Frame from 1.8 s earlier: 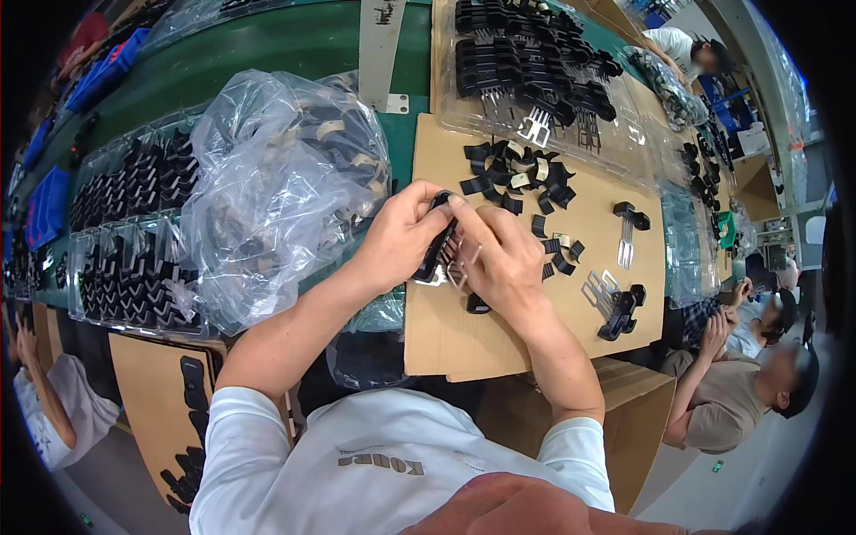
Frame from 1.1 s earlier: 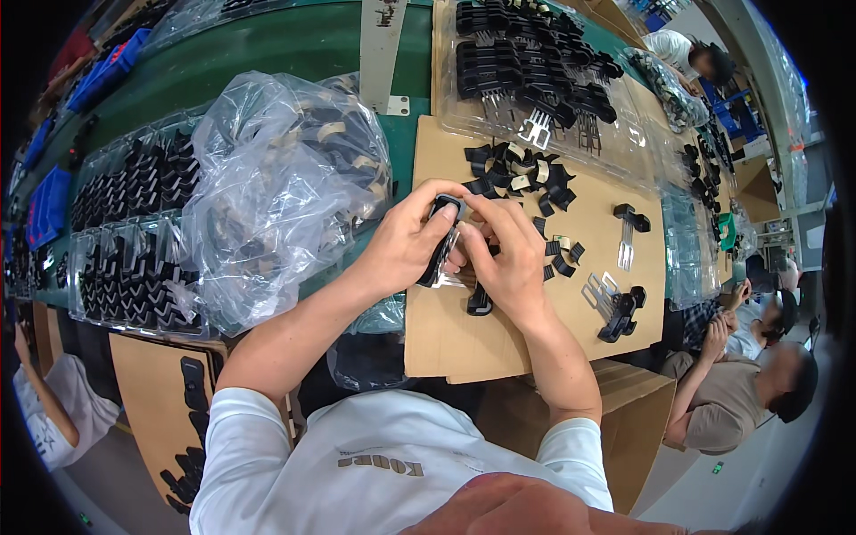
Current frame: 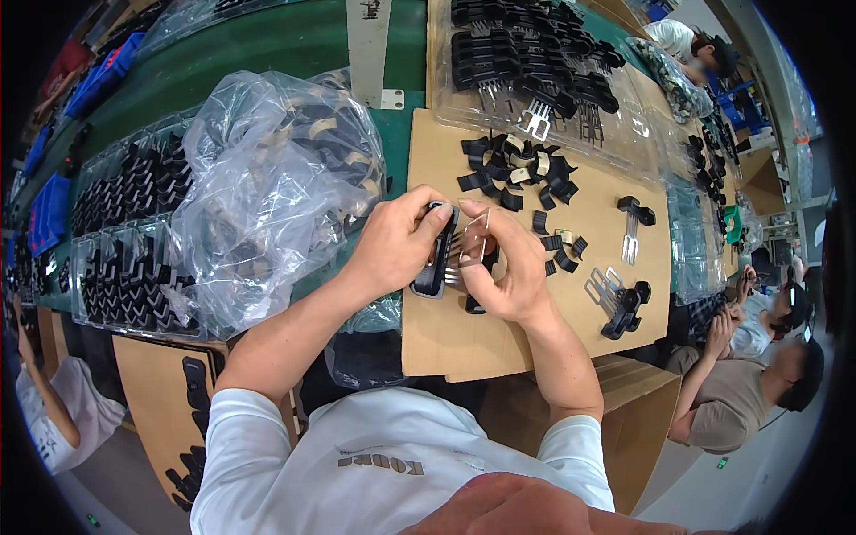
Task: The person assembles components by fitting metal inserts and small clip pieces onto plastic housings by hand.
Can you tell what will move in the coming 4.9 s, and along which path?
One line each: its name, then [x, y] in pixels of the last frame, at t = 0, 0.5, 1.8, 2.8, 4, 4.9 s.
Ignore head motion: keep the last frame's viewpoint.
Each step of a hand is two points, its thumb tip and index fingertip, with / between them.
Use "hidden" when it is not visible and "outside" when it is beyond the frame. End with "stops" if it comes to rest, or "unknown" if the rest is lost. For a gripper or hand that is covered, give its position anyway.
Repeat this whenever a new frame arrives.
black plastic housing with metal insert: [437, 250] [452, 242] [472, 222] [430, 245] [412, 208] [417, 203]
left hand: [440, 215]/[438, 222] [439, 214]/[451, 212] [446, 222]/[458, 192] [452, 251]/[460, 239] [429, 202]/[430, 197] [439, 205]/[439, 201]
right hand: [460, 265]/[462, 208] [468, 247]/[486, 190] [497, 224]/[497, 197] [458, 230]/[457, 216] [546, 198]/[556, 184] [566, 192]/[568, 181]

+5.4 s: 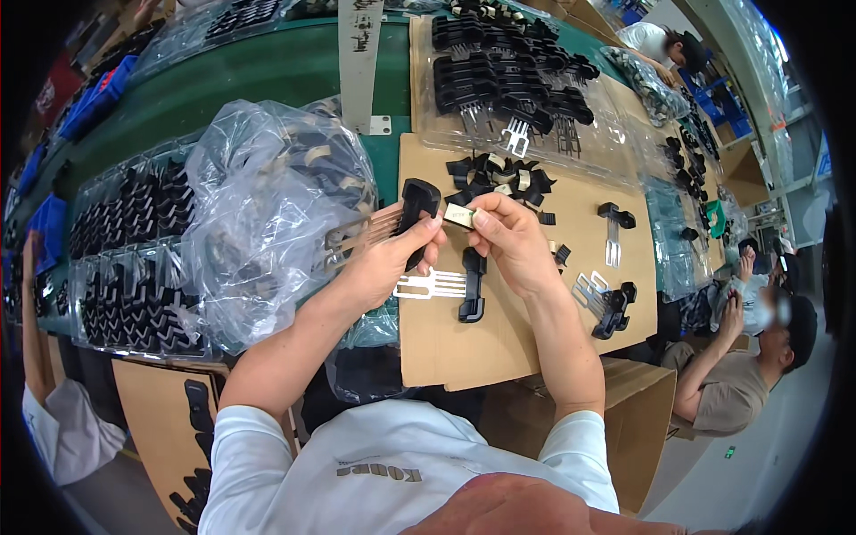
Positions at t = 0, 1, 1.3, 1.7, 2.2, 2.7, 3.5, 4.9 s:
black plastic housing with metal insert: [413, 222] [416, 227] [424, 230] [430, 232] [414, 219] [410, 200] [418, 202] [416, 216]
small curved black clip pad: [459, 215] [447, 228] [449, 237] [448, 232] [447, 226] hidden hidden [467, 213]
tan adhesive backing paper: [459, 214] [447, 228] [452, 224] [457, 219] [464, 213] [397, 339] [376, 356] hidden
left hand: [435, 221]/[439, 221] [436, 232]/[439, 232] [437, 239]/[437, 237] [436, 242]/[436, 235] [434, 231]/[434, 232] [431, 206]/[428, 215] [439, 214]/[439, 223] [425, 218]/[427, 209]
right hand: [472, 216]/[465, 210] [465, 227]/[463, 221] [459, 236]/[460, 229] [453, 240]/[456, 233] [475, 219]/[476, 217] [414, 329]/[412, 326] [396, 364]/[384, 356] [468, 218]/[458, 206]

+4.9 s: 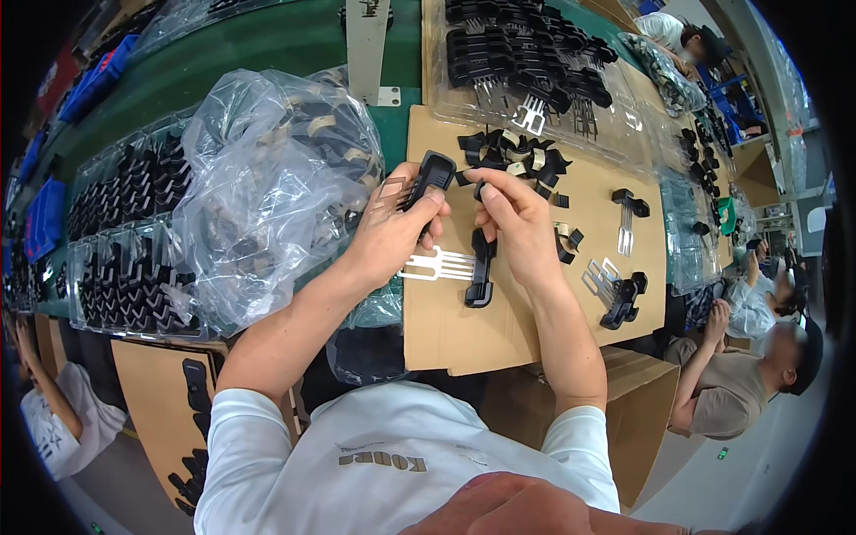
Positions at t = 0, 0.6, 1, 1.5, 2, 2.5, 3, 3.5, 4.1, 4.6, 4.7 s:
small curved black clip pad: [480, 191] [460, 199] [474, 195] [460, 198] [459, 200] [457, 201] [455, 202] [454, 205] [452, 201] [448, 192] [450, 194]
left hand: [436, 194]/[438, 185] [444, 205]/[443, 190] [442, 201]/[447, 183] [438, 210]/[453, 171] [436, 216]/[454, 175] [438, 216]/[455, 178] [437, 216]/[456, 176] [444, 214]/[457, 180] [437, 217]/[453, 179] stops
right hand: [481, 196]/[471, 183] [475, 203]/[475, 198] [487, 200]/[491, 197] [476, 196]/[481, 192] [473, 196]/[476, 194] [472, 199]/[474, 193] [474, 199]/[473, 192] [471, 204]/[470, 198] [471, 211]/[469, 191] [470, 203]/[469, 179] [468, 202]/[473, 180]

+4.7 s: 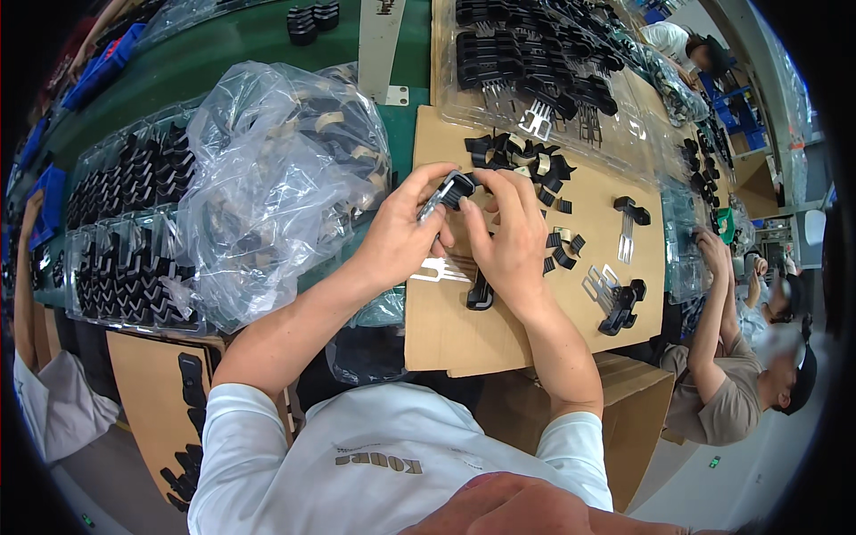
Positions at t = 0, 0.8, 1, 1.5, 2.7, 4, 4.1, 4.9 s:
black plastic housing with metal insert: [441, 195] [450, 197] [447, 200] [443, 203] [457, 203] [473, 265] stops
left hand: [440, 215]/[455, 175] [446, 224]/[464, 181] [444, 221]/[461, 181] [448, 212]/[459, 188] [452, 224]/[464, 176] [399, 157]/[443, 161] [404, 157]/[443, 163] [438, 204]/[444, 194]
right hand: [472, 204]/[478, 182] [489, 199]/[484, 191] [487, 200]/[481, 190] [478, 211]/[477, 197] [483, 205]/[486, 191] [494, 226]/[499, 225] [494, 226]/[501, 227] [588, 196]/[590, 192]

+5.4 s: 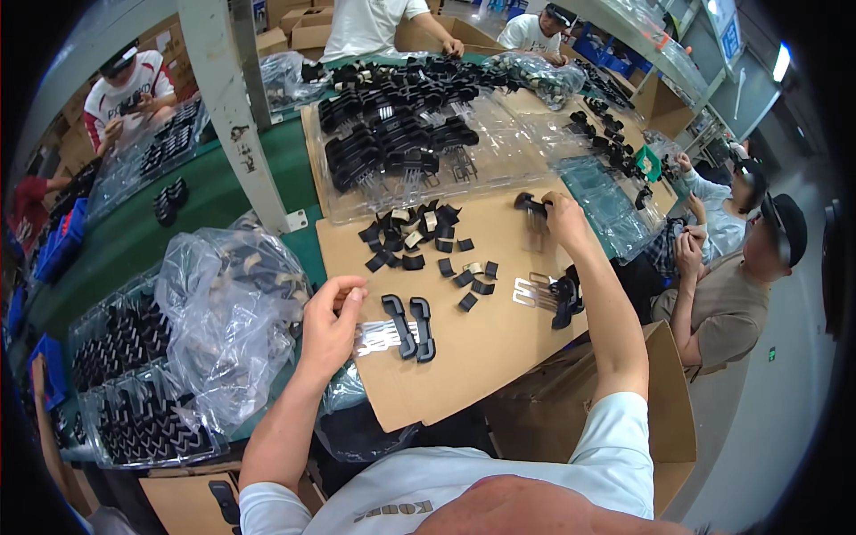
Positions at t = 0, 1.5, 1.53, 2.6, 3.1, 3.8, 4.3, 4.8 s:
black plastic housing with metal insert: [535, 206] [335, 296] [334, 297] [346, 323] stops
small curved black clip pad: hidden [452, 268] [451, 267] [365, 268] [367, 271] [365, 270] [362, 280] [363, 280]
left hand: [359, 295]/[363, 286] [330, 280]/[339, 267] [329, 280]/[338, 266] [360, 290]/[358, 289] [364, 294]/[361, 288] [366, 296]/[364, 292] stops
right hand: [551, 206]/[546, 202] [458, 264]/[460, 255] [458, 263]/[459, 254] [378, 273]/[371, 257] [380, 274]/[378, 270] [379, 275]/[380, 267] [381, 286]/[379, 281] [382, 287]/[381, 283]

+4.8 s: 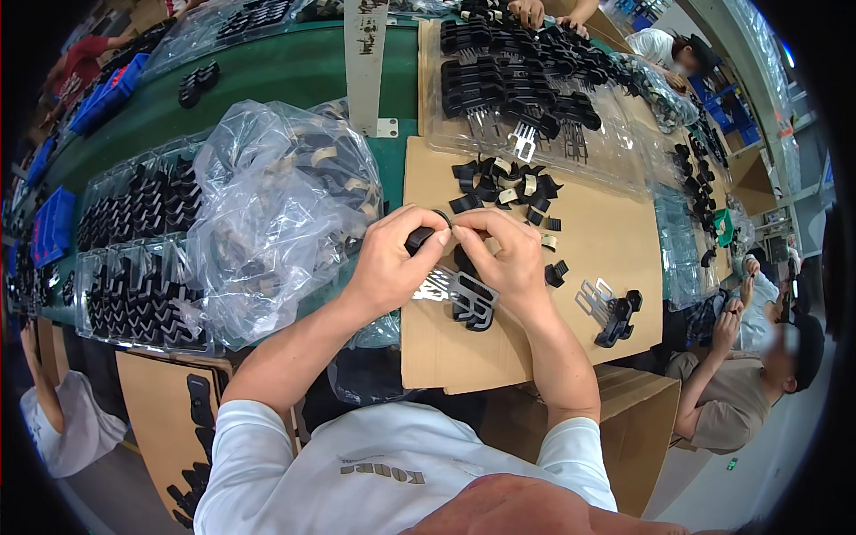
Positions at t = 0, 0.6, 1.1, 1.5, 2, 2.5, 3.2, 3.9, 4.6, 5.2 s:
small curved black clip pad: [444, 219] [446, 223] [445, 223] [444, 222] [451, 227] [435, 194] [450, 204] [461, 205] [467, 222] [474, 222]
tan adhesive backing paper: hidden hidden hidden [449, 228] [463, 218] [512, 229] [374, 360] [375, 357] hidden hidden
left hand: [440, 240]/[443, 235] [440, 243]/[444, 238] [441, 245]/[441, 241] [439, 242]/[441, 238] [440, 243]/[441, 239] [428, 211]/[432, 214] [440, 210]/[445, 213] [446, 211]/[450, 214] [450, 237]/[450, 243] [434, 223]/[450, 216]
right hand: [461, 234]/[463, 230] [462, 235]/[464, 234] [461, 233]/[464, 231] [463, 237]/[464, 233] [479, 222]/[480, 217] [526, 249]/[523, 247] [401, 370]/[392, 361] [415, 361]/[401, 354] [486, 231]/[480, 209] [482, 224]/[477, 212]

